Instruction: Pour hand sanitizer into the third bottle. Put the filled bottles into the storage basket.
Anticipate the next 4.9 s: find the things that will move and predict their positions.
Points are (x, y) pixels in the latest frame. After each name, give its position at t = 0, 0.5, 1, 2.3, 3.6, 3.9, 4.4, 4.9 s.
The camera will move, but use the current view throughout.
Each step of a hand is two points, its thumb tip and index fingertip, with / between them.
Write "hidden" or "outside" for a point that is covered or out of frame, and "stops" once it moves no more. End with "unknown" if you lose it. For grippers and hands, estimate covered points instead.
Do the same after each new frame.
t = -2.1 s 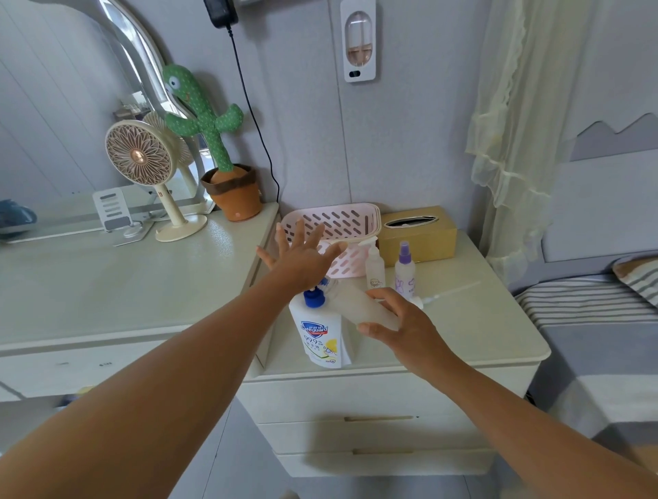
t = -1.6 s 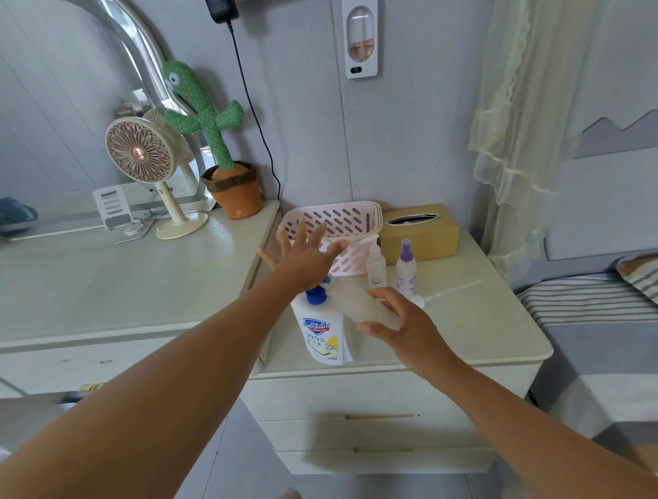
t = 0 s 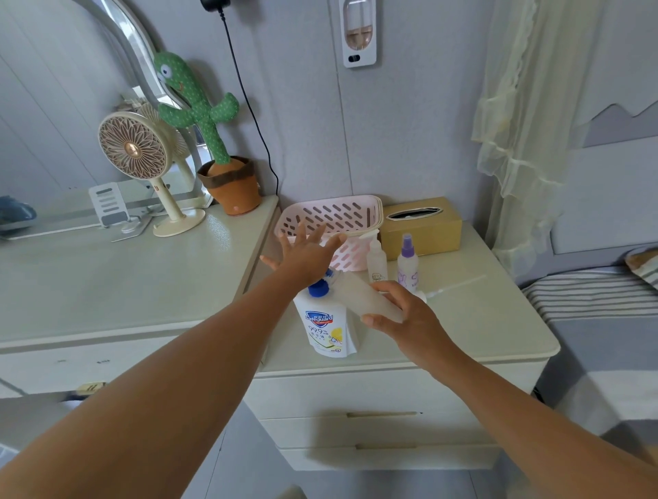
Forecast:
white hand sanitizer bottle with blue pump: (325, 321) (325, 322) (327, 322) (325, 318) (320, 296) stops
translucent plastic refill bottle: (365, 298) (367, 299) (368, 299) (366, 296) (370, 291) (374, 287) (388, 295) (387, 331)
left hand: (343, 234)/(324, 222) (344, 238)/(327, 223) (345, 237)/(325, 222) (340, 227)/(320, 221) (318, 194)/(308, 201) (325, 189)/(319, 191) (378, 255)/(379, 255) (408, 328)/(386, 305)
right hand: (363, 312)/(369, 285) (365, 312)/(369, 284) (366, 313)/(370, 284) (365, 312)/(371, 285) (370, 305)/(375, 278) (370, 300)/(378, 277) (383, 310)/(392, 281) (357, 363)/(398, 316)

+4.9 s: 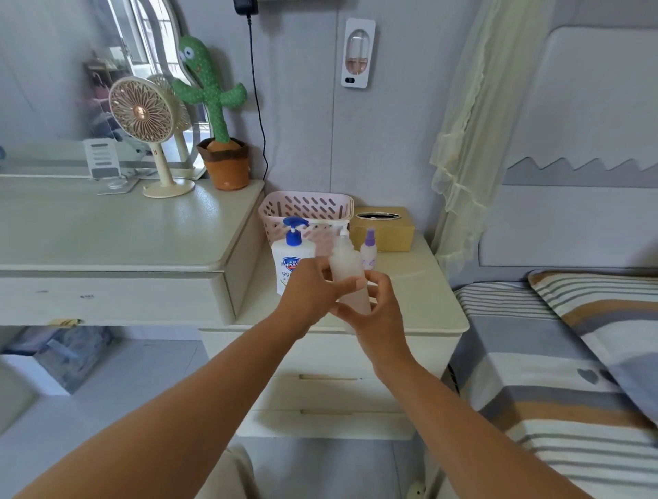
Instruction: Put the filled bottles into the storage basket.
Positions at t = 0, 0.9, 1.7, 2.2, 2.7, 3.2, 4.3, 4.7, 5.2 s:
translucent plastic refill bottle: (350, 280) (337, 274) (337, 280) stops
white pump head with dip tube: (390, 238) (390, 238) (364, 267) (369, 244) (386, 196) (375, 171) (336, 212) stops
left hand: (365, 277)/(351, 265) (346, 277)/(330, 266) (346, 280)/(333, 269) stops
right hand: (327, 297)/(359, 270) (369, 293)/(372, 272) (382, 291)/(374, 279) (374, 276)/(372, 261) (379, 223)/(376, 222) (377, 185)/(373, 183) (340, 243)/(340, 241) (339, 250)/(339, 244) (336, 251)/(338, 243)

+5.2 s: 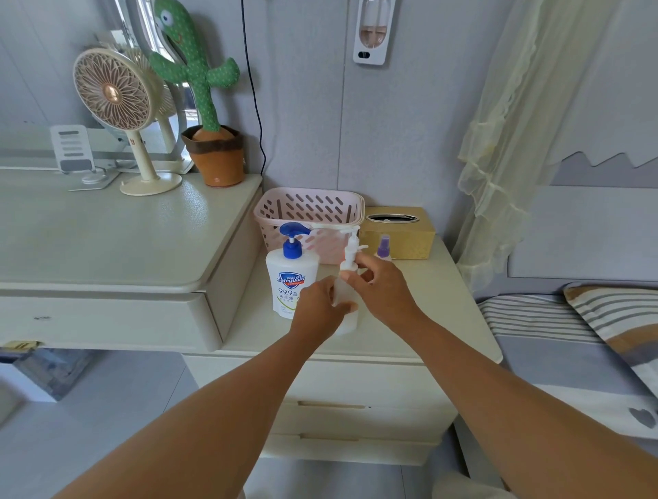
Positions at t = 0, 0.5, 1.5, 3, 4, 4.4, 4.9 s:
right hand: (343, 268)/(346, 257) (342, 267)/(347, 255) (341, 270)/(343, 263) (332, 274)/(352, 262) stops

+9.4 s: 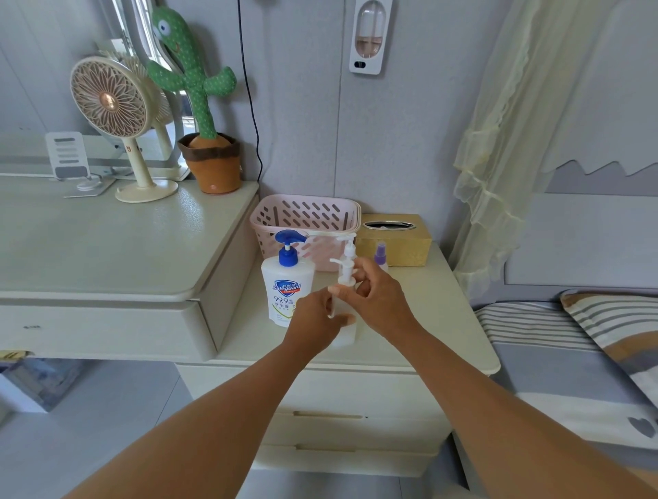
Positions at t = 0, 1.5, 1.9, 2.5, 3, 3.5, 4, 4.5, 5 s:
white hand sanitizer bottle with blue pump: (288, 284) (289, 289) (296, 290) (266, 216) (261, 165) (281, 185) (282, 203) (284, 214) (287, 211)
translucent plastic refill bottle: (344, 315) (327, 311) (329, 308) (311, 243) (308, 188) (316, 193) (314, 213) (309, 221) (308, 219)
white pump head with dip tube: (345, 272) (331, 266) (334, 262) (329, 192) (326, 137) (326, 152) (315, 186) (308, 195) (308, 194)
left hand: (353, 310)/(339, 296) (302, 254)/(282, 237) (302, 248)/(300, 243) (260, 166)/(265, 160) (251, 116)/(252, 109) (276, 148)/(279, 143) (276, 181)/(283, 175) (276, 190)/(275, 189) (276, 195)/(267, 184)
right hand: (332, 283)/(345, 267) (319, 284)/(332, 281) (321, 278)/(336, 279) (311, 210)/(328, 216) (310, 153)/(322, 158) (315, 165)/(325, 167) (311, 193)/(316, 194) (304, 205)/(309, 202) (307, 209)/(316, 200)

